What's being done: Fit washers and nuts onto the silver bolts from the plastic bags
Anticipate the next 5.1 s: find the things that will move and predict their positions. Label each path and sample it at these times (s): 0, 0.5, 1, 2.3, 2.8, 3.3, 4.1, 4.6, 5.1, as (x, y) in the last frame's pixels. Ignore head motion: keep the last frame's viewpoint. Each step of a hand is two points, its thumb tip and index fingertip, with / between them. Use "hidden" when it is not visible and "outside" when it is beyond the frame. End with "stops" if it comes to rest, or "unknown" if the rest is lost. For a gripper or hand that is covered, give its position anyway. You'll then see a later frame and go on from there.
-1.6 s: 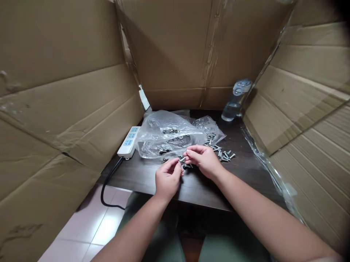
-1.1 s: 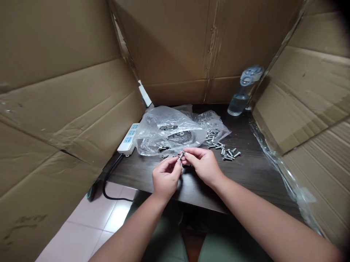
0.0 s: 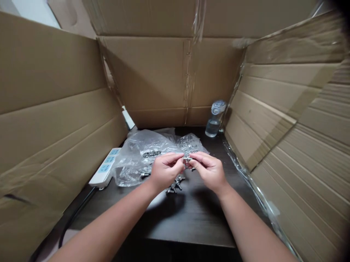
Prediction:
left hand: (185, 160)/(188, 156) (181, 165)/(187, 159) (181, 162)/(184, 159) (181, 165)/(186, 159) (181, 164)/(185, 160) (181, 164)/(185, 159) (182, 166)/(187, 160) stops
right hand: (192, 161)/(187, 157) (188, 159)/(187, 170) (186, 163)/(186, 158) (188, 159)/(186, 167) (187, 162)/(187, 157) (187, 162)/(186, 155) (189, 157)/(188, 170) (189, 157)/(188, 170) (188, 159)/(186, 166)

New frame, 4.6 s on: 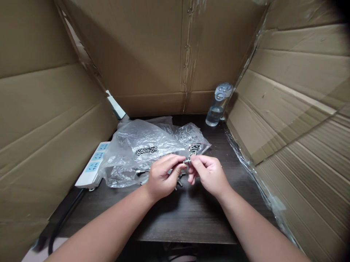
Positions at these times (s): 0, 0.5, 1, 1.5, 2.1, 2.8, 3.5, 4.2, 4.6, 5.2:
right hand: (192, 156)/(190, 170) (190, 158)/(188, 166) (190, 158)/(193, 171) (191, 161)/(190, 160) (189, 160)/(188, 164) (195, 153)/(191, 167) (189, 162)/(188, 164) (191, 155)/(191, 169) (189, 162)/(188, 164) (190, 158)/(189, 169)

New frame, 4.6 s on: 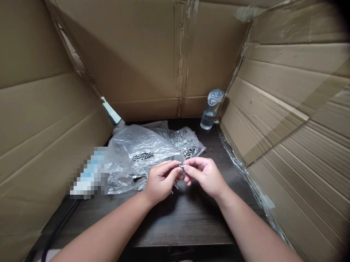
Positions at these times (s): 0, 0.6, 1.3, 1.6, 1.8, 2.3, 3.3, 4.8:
right hand: (184, 167)/(183, 169) (185, 163)/(184, 174) (187, 158)/(186, 173) (185, 168)/(184, 166) (184, 165)/(184, 169) (184, 168)/(184, 165) (187, 160)/(186, 169) (183, 167)/(183, 171)

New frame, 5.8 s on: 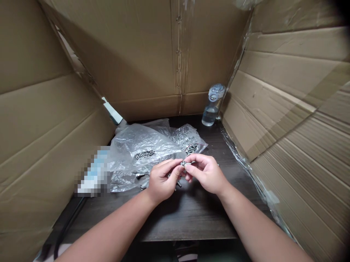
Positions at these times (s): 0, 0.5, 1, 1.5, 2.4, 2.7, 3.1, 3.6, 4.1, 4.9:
silver bolt: (184, 164) (185, 163) (186, 164) (185, 164) (187, 168) (190, 173) (185, 165) (187, 169) (185, 167) (193, 182)
small silver nut: (183, 164) (183, 163) (183, 164) (183, 164) (187, 168) (190, 173) (184, 165) (187, 169) (185, 167) (193, 182)
left hand: (181, 168)/(186, 162) (180, 168)/(186, 161) (181, 170)/(187, 162) (181, 170)/(187, 163) (183, 175)/(192, 165) (184, 180)/(195, 170) (181, 171)/(188, 163) (183, 175)/(191, 166) (183, 173)/(190, 165) (193, 185)/(194, 186)
right hand: (184, 167)/(185, 166) (184, 167)/(184, 164) (185, 168)/(184, 166) (184, 167)/(185, 167) (187, 160)/(189, 175) (185, 170)/(195, 178) (187, 165)/(186, 166) (188, 168)/(186, 169) (187, 166)/(186, 168) (205, 147)/(206, 153)

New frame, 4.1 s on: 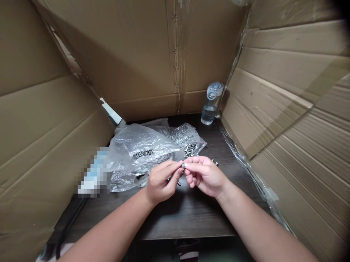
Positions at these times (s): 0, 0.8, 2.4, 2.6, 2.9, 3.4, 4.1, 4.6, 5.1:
silver bolt: (183, 166) (192, 181) hidden hidden hidden hidden hidden hidden hidden
small silver nut: (183, 166) (192, 181) hidden hidden hidden hidden hidden hidden hidden
handful of silver bolts: (208, 164) (208, 164) hidden hidden hidden hidden (212, 161) (198, 165) (197, 162)
left hand: (181, 172)/(188, 163) (191, 183)/(193, 184) unknown
right hand: (184, 165)/(184, 167) (203, 146)/(204, 151) (216, 137)/(214, 143) (218, 137)/(215, 142) (222, 135)/(218, 139) (223, 135)/(220, 139) (214, 151)/(213, 155) (200, 165)/(197, 166) (199, 165)/(197, 166)

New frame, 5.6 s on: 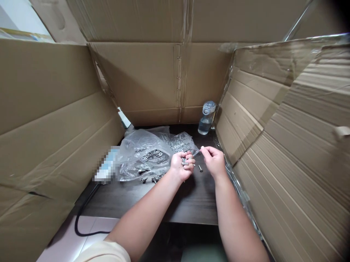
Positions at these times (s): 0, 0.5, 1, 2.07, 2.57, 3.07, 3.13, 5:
handful of silver bolts: (185, 162) (185, 174) (171, 192) (154, 187) (143, 187) (141, 189) stops
silver bolt: (197, 152) (194, 161) (183, 180) (163, 169) (152, 171) (151, 170) (151, 171) (155, 173)
left hand: (188, 156)/(187, 153) (192, 164)/(190, 163) (184, 183)/(187, 186) (162, 171)/(164, 175) (151, 172)/(151, 177) (150, 171)/(151, 177) (150, 172)/(152, 177) (151, 175)/(151, 178)
right hand: (201, 149)/(199, 154) (192, 153)/(191, 160) (187, 182)/(178, 178) (167, 167)/(163, 170) unknown

